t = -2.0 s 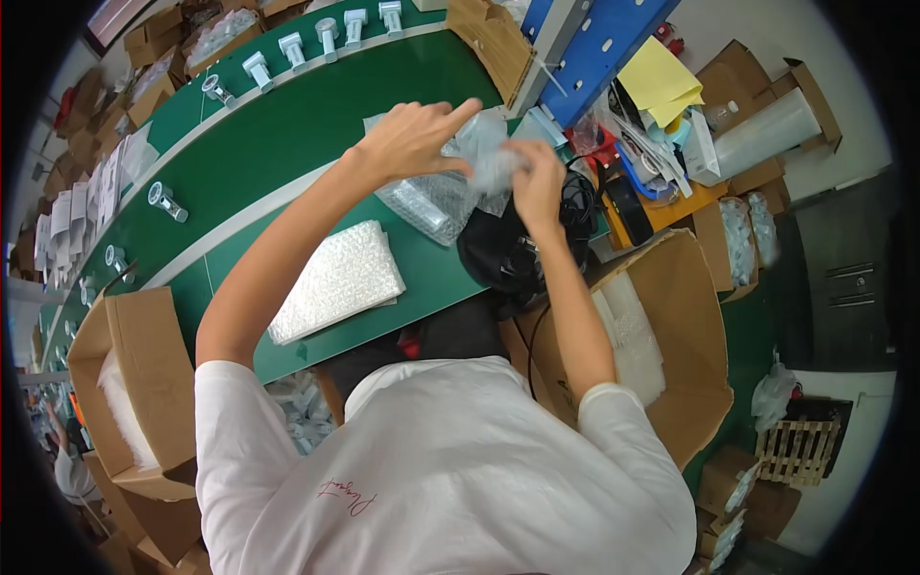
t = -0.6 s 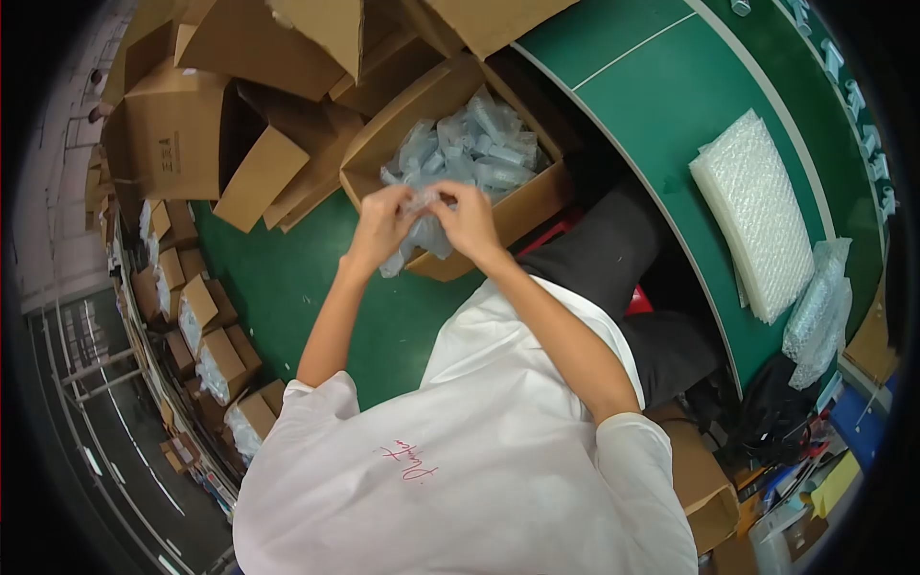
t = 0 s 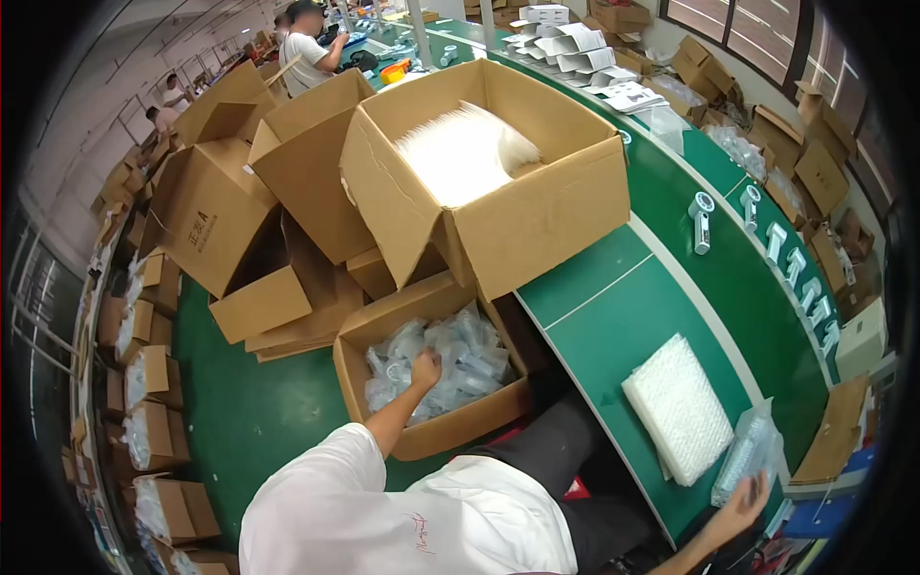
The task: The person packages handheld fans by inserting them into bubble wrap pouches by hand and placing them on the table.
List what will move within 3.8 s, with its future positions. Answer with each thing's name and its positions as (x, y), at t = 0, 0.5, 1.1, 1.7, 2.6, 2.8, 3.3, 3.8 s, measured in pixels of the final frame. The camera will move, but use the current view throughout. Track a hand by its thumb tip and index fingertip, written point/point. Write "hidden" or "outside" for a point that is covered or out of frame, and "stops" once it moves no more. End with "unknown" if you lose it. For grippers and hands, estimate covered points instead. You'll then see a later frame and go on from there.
pair of bubble-wrapped handheld fans: (749, 453) (746, 457) (754, 450) (749, 455) (633, 402) (439, 388) (398, 386) hidden
left hand: (436, 359)/(433, 348) (465, 423)/(460, 408) (462, 416)/(459, 404) (465, 415)/(460, 402) (571, 431)/(600, 400) (444, 419)/(457, 385) (379, 385)/(380, 364) (567, 428)/(579, 415)
right hand: (744, 478)/(760, 469) (722, 508)/(745, 503) (741, 497)/(741, 493) (733, 486)/(745, 491) (657, 463)/(664, 444) (463, 408)/(461, 398) (488, 445)/(483, 432) (714, 492)/(734, 486)

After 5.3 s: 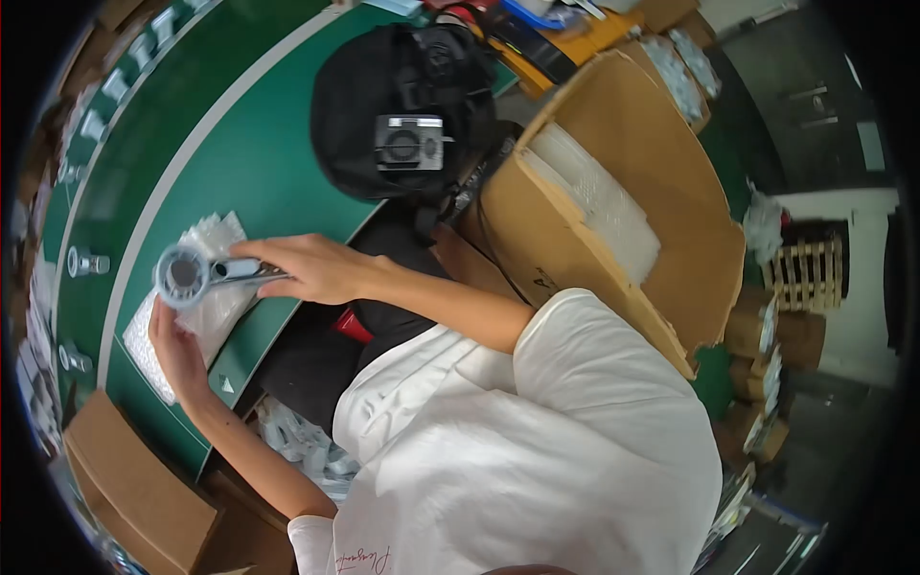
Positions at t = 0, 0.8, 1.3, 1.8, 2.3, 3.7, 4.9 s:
light blue handheld fan: (213, 272) (191, 194) (226, 121) (231, 116) (234, 112) (255, 100) (255, 100)
light blue handheld fan: (86, 263) (86, 263) (86, 263) (86, 263) hidden (225, 229) (225, 261)
bubble wrap pouch: (194, 309) (152, 166) (217, 110) (241, 108) (258, 107) stops
left hand: (162, 293)/(171, 279) (183, 207)/(183, 236) (171, 122)/(176, 163) (205, 224)/(194, 243) (211, 281)/(196, 281) (208, 280)/(200, 291) (160, 290)/(172, 300)
right hand: (265, 294)/(237, 252) (229, 211)/(235, 180) (236, 170)/(248, 147) (204, 60)/(206, 48) (268, 112)/(264, 103) (255, 206)/(206, 213) (262, 269)/(226, 244)

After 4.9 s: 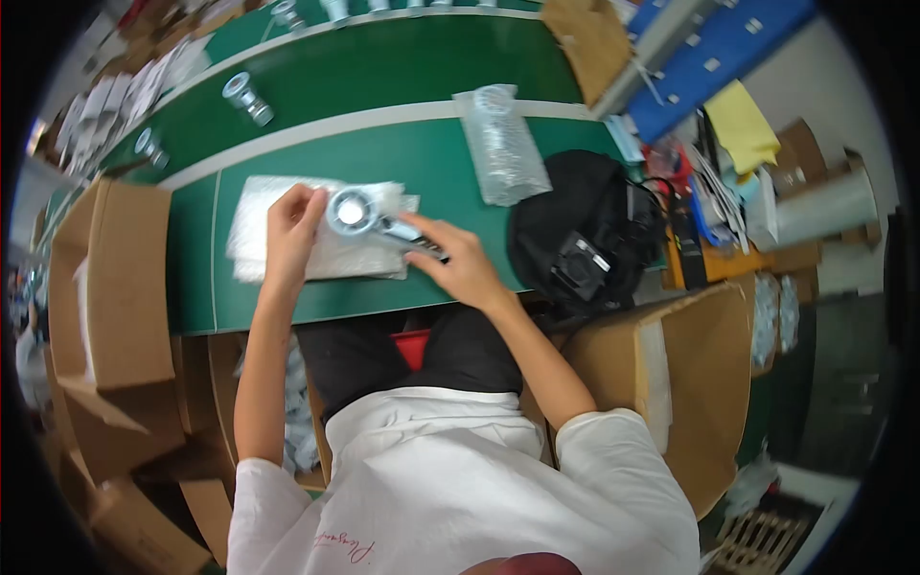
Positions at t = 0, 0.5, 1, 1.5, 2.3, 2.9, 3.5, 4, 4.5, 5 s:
light blue handheld fan: (381, 224) (451, 186) (504, 138) (555, 94) (551, 149) stops
light blue handheld fan: (247, 98) (247, 98) (247, 98) (247, 98) (247, 98) (247, 98) (337, 68) (322, 60) (362, 210) (357, 233)
bubble wrap pouch: (319, 227) (398, 120) (494, 156) (554, 96) (554, 156) stops
bubble wrap pouch: hidden hidden hidden (312, 233) (323, 226) (323, 226) (306, 229) (295, 231) (286, 235) (277, 235)
left hand: (323, 195)/(323, 211) (399, 194)/(398, 192) (497, 128)/(486, 134) (390, 240)/(369, 233) (366, 237)/(356, 241) (365, 235)/(354, 243) (356, 230)/(348, 238) (358, 232)/(348, 239) (349, 225)/(346, 237) (344, 190)/(341, 205)
right hand: (414, 260)/(405, 218) (457, 223)/(467, 170) (490, 212)/(518, 173) (582, 107)/(586, 105) (683, 261)/(705, 245) (640, 164)/(650, 137) (352, 98)/(382, 66) (355, 84)/(350, 90) (414, 245)/(423, 208) (420, 255)/(408, 217)

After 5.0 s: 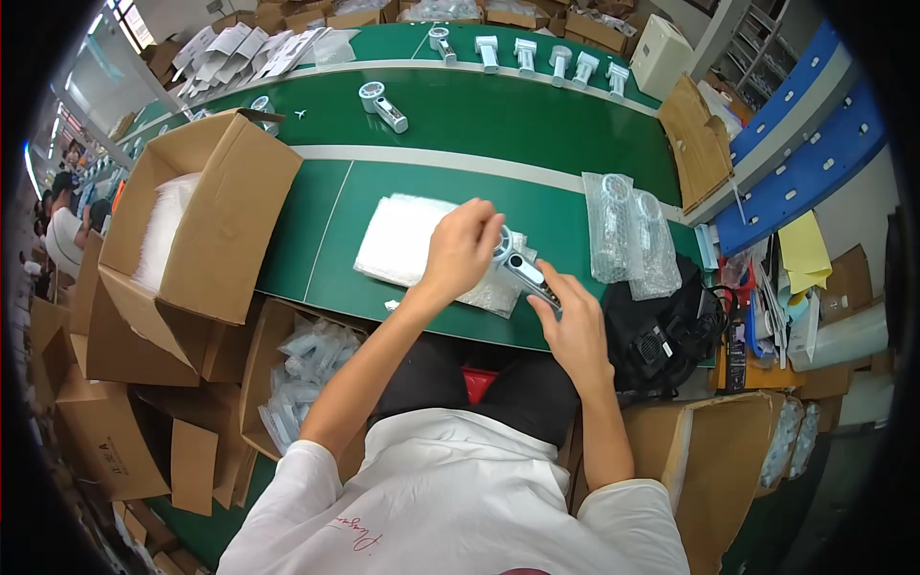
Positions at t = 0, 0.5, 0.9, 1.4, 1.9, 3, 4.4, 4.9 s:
light blue handheld fan: (520, 266) (596, 266) (615, 283) (655, 259) (579, 221) (555, 212) stops
light blue handheld fan: (382, 106) (382, 106) (382, 106) (382, 106) (382, 106) (440, 109) (523, 265) (524, 276)
bubble wrap pouch: (424, 241) (521, 179) (610, 205) (617, 271) (574, 222) (557, 215) stops
bubble wrap pouch: hidden hidden hidden hidden hidden (444, 243) (460, 256) (441, 238)
left hand: (493, 226)/(486, 237) (569, 246)/(566, 244) (595, 305)/(594, 311) (646, 202)/(626, 220) (535, 162)/(526, 175) (500, 263)/(487, 260) (510, 211)/(490, 212) (412, 261)/(409, 256)
right hand: (538, 301)/(540, 267) (587, 297)/(602, 265) (619, 308)/(598, 294) (617, 290)/(635, 250) (604, 144)/(607, 136) (470, 122)/(472, 99) (541, 291)/(537, 253) (533, 303)/(535, 269)

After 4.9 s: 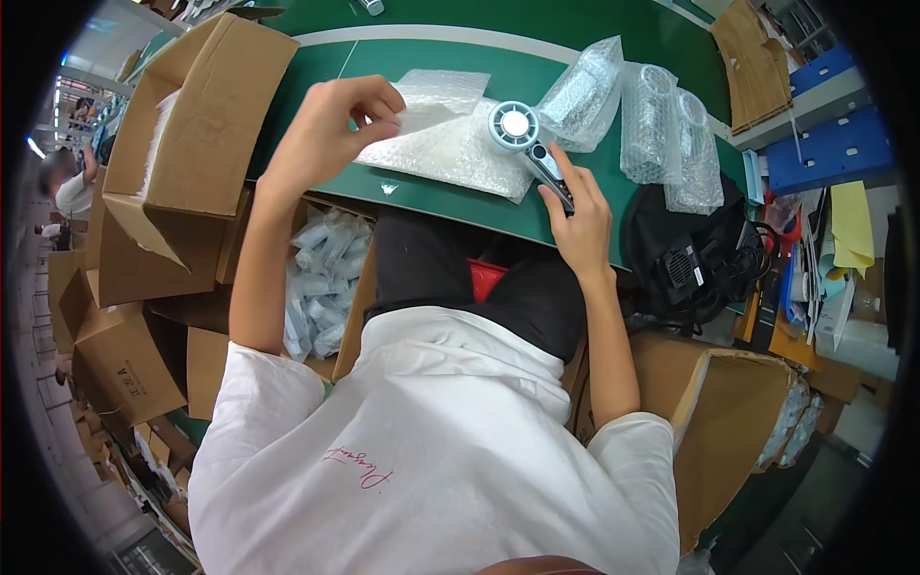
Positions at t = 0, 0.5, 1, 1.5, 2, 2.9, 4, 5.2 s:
light blue handheld fan: (533, 149) (525, 160) (522, 171) (523, 165) (561, 142) (557, 136) (602, 63) (701, 162)
bubble wrap pouch: (431, 101) (383, 119) (393, 113) (389, 114) (396, 109) (386, 111) (554, 25) (698, 166)
left hand: (397, 127)/(391, 120) (424, 159)/(420, 152) (432, 160)/(437, 149) (439, 160)/(435, 145) (431, 157)/(437, 142) (444, 138)/(434, 142) (580, 80)/(568, 83) (490, 154)/(475, 157)
right hand: (548, 191)/(552, 150) (558, 195)/(555, 153) (569, 207)/(558, 160) (561, 206)/(559, 159) (558, 185)/(562, 171) (562, 180)/(557, 167) (648, 86)/(591, 75) (689, 185)/(692, 181)

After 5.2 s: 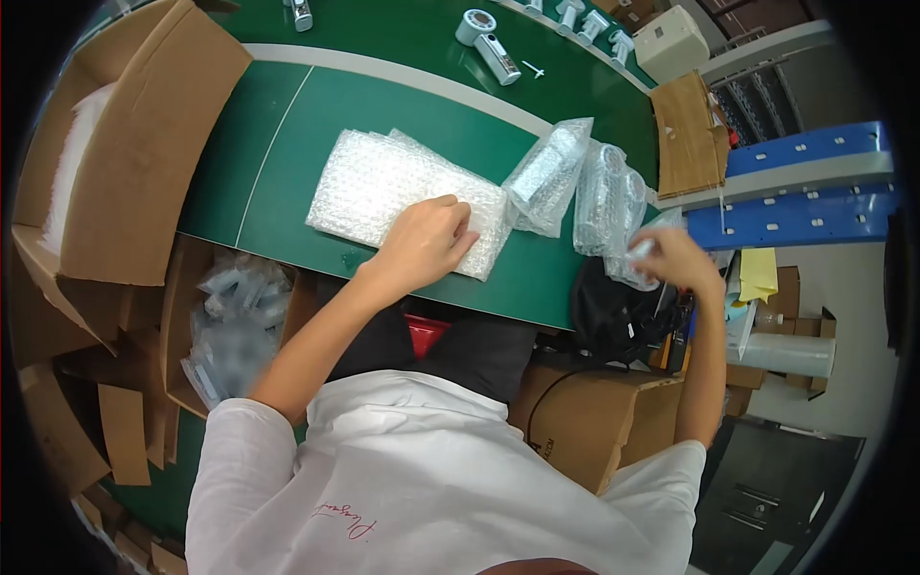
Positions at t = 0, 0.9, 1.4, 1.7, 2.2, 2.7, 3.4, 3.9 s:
light blue handheld fan: (487, 46) (574, 204) (589, 237) (515, 230) (537, 260) (573, 262) (575, 286) (690, 152)
light blue handheld fan: (299, 11) (299, 11) (299, 11) (299, 11) (299, 11) hidden hidden (410, 17)
bubble wrap pouch: (402, 194) (403, 197) (409, 205) (414, 211) (494, 258) (573, 266) (567, 264) (680, 149)
left hand: (467, 234)/(451, 234) (464, 230)/(448, 231) (459, 220)/(453, 223) (454, 203)/(457, 207) (496, 181)/(481, 188) (549, 215)/(538, 218) (556, 252)/(563, 215) (437, 61)/(423, 30)
right hand: (638, 265)/(638, 260) (569, 214)/(593, 185) (548, 256)/(563, 234) (504, 253)/(519, 221) (506, 268)/(520, 245) (543, 253)/(553, 245) (561, 284)/(575, 263) (689, 170)/(703, 178)

